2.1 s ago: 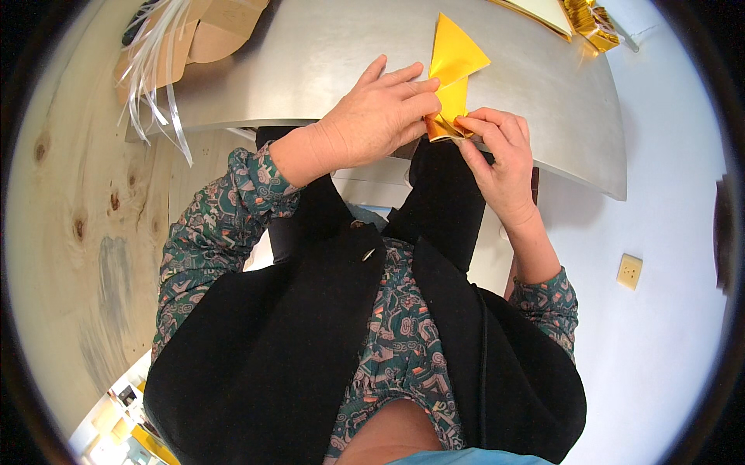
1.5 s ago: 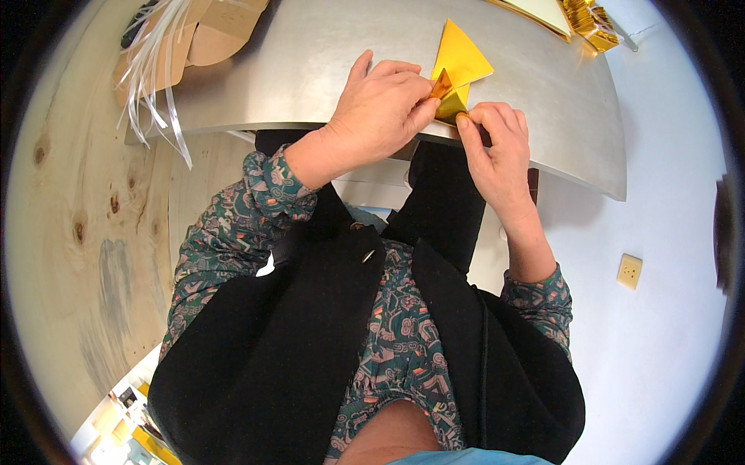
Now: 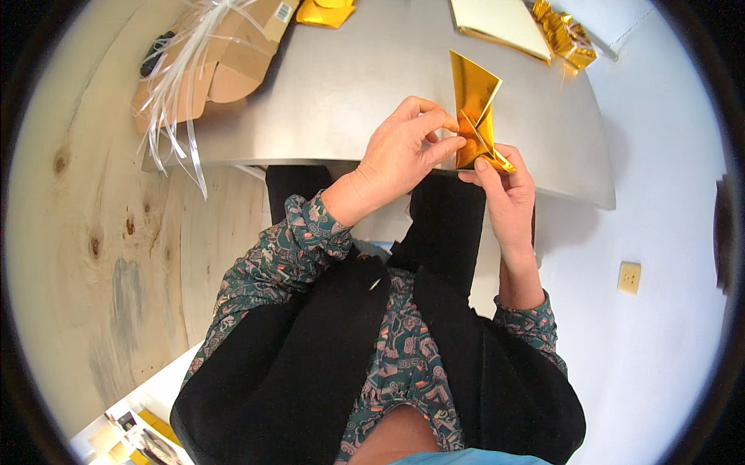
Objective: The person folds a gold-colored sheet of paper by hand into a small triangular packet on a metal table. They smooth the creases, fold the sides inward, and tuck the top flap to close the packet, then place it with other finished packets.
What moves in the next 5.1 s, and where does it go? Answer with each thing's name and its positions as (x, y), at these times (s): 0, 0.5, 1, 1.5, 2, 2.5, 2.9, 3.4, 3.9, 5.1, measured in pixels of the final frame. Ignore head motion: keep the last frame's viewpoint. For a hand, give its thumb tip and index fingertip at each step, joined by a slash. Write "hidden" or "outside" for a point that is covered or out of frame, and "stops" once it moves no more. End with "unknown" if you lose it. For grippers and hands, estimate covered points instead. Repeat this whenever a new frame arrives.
folded gold foil paper: (476, 116) (449, 7) (426, 21) (421, 28) (421, 27) (424, 31) stops
left hand: (456, 143)/(454, 127) (445, 24)/(449, 24) (421, 28)/(426, 34) (411, 30)/(424, 38) (412, 33)/(424, 41) (421, 39)/(426, 45) stops
right hand: (477, 161)/(478, 146) (485, 37)/(471, 37) (459, 37)/(450, 43) (455, 36)/(448, 47) (446, 45)/(442, 43) (443, 51)/(444, 50) (450, 39)/(444, 45) (452, 41)/(447, 48) (459, 38)/(453, 48) (458, 40)/(454, 52)

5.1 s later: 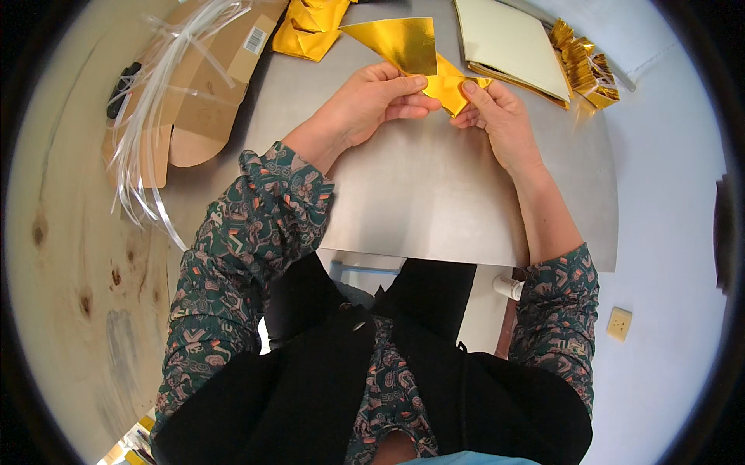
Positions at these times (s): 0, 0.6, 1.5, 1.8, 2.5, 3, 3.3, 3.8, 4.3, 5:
folded gold foil paper: (428, 65) (425, 65) (424, 66) (425, 66) (429, 71) (437, 66) (438, 69) (437, 60) (463, 62) (454, 62)
left hand: (421, 77)/(426, 79) (419, 75)/(424, 76) (419, 77)/(426, 80) (420, 78)/(425, 79) (426, 83)/(432, 89) (427, 70)/(429, 87) (423, 68)/(426, 85) (420, 63)/(428, 75) (444, 100)/(449, 83) (439, 93)/(444, 80)
right hand: (466, 81)/(459, 93) (453, 95)/(450, 107) (461, 89)/(461, 105) (469, 86)/(468, 105) (463, 97)/(468, 82) (448, 109)/(456, 95) (450, 110)/(462, 102) (462, 101)/(473, 102) (452, 103)/(460, 104) (454, 102)/(458, 102)

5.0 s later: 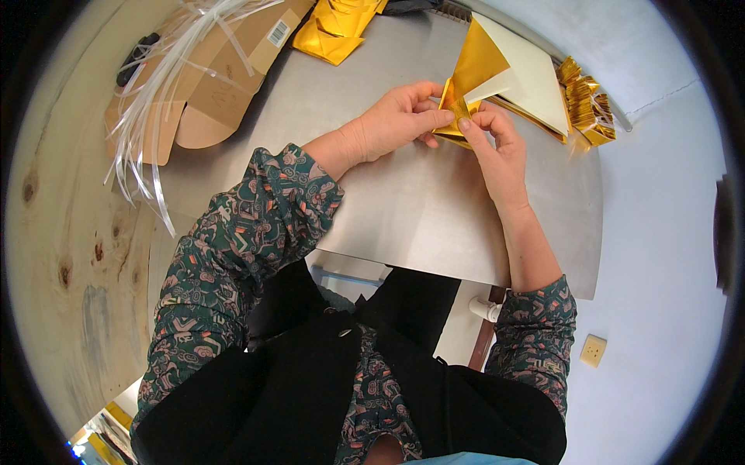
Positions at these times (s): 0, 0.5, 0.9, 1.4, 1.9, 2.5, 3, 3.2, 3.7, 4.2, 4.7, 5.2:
folded gold foil paper: (469, 87) (461, 83) (455, 72) (480, 82) (464, 116) (459, 139) (465, 139) (463, 147) (457, 149) (456, 152) stops
left hand: (451, 115)/(456, 103) (445, 101)/(453, 99) (443, 97)/(449, 91) (457, 122)/(463, 103) (423, 117)/(444, 108) (435, 134)/(445, 130) (455, 130)/(455, 124) (456, 135)/(452, 134) (457, 138)/(451, 141) (456, 139)/(450, 140) (454, 132)/(449, 137) (453, 131)/(447, 137)
right hand: (463, 125)/(466, 125) (466, 123)/(474, 130) (471, 119)/(478, 130) (462, 122)/(469, 127) (539, 107)/(530, 97) (472, 148)/(473, 128) (475, 138)/(481, 122) (471, 140)/(474, 125) (467, 144)/(465, 134) (469, 144)/(466, 137) stops

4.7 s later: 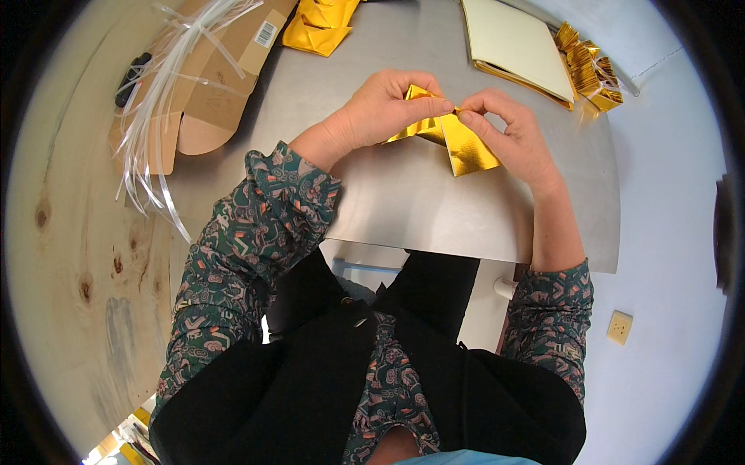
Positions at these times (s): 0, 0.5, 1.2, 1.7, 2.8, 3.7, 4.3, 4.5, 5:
folded gold foil paper: (449, 129) (447, 130) (461, 122) (463, 120) (461, 132) (460, 109) (445, 54) (450, 60) (455, 86)
left hand: (446, 108)/(444, 115) (445, 107)/(441, 115) (430, 61)/(438, 94) (440, 84)/(423, 113) (437, 92)/(425, 102) (434, 69)/(431, 68) (452, 83)/(460, 83) (438, 71)/(443, 77) (442, 90)/(443, 94)
right hand: (462, 119)/(466, 117) (462, 120)/(463, 118) (472, 107)/(470, 112) (471, 105)/(470, 111) (466, 110)/(465, 118) (473, 105)/(475, 107) (468, 98)/(461, 79) (493, 85)/(494, 63) (466, 88)/(461, 88)

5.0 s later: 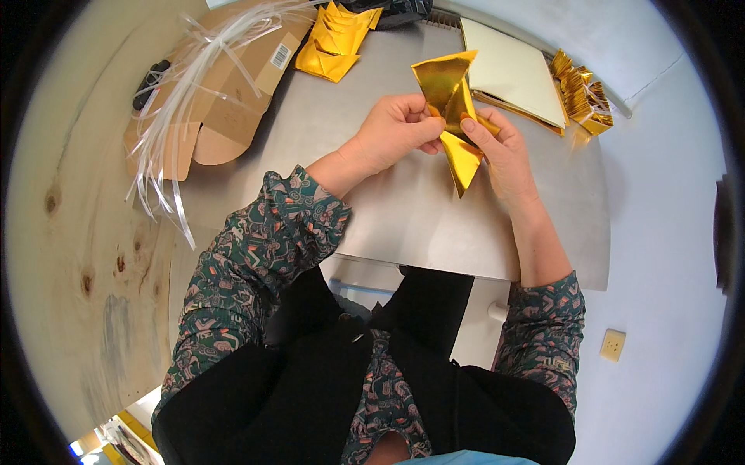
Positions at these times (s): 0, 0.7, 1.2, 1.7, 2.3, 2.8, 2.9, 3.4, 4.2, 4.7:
folded gold foil paper: (455, 116) (454, 110) (447, 101) (451, 100) (462, 85) (455, 87) (454, 88) (451, 93) (447, 103) (445, 105)
left hand: (443, 120)/(444, 123) (447, 119)/(450, 129) (441, 111)/(441, 124) (443, 116)/(440, 125) (445, 117)/(444, 115) (444, 119)/(439, 123) (444, 120)/(436, 124) (446, 124)/(438, 122) (445, 114)/(443, 104) (443, 110)/(442, 108)
right hand: (465, 119)/(460, 118) (462, 124)/(459, 123) (479, 131)/(471, 98) (470, 136)/(461, 123) (476, 125)/(471, 113) (477, 123)/(467, 118) (476, 123)/(466, 120) (473, 124)/(468, 110) stops

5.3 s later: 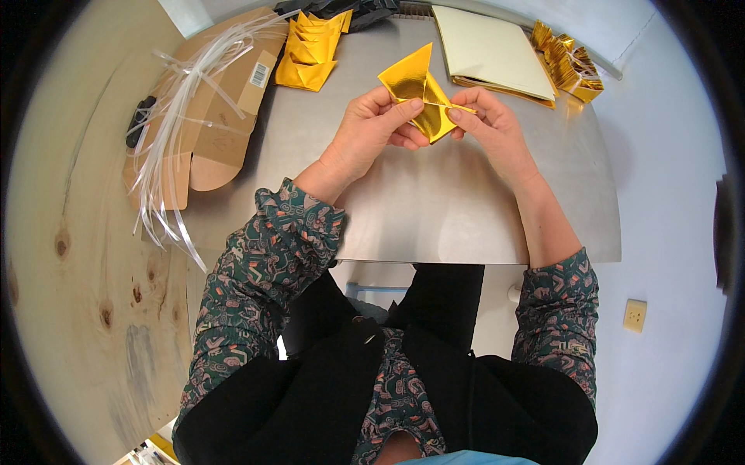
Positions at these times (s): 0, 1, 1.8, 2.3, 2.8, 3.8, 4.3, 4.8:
right hand: (450, 111)/(448, 106) (448, 115)/(443, 106) (441, 125)/(437, 132) (443, 124)/(438, 129) (453, 112)/(444, 114) (439, 126)/(439, 109) (453, 117)/(462, 117) (447, 125)/(450, 121)

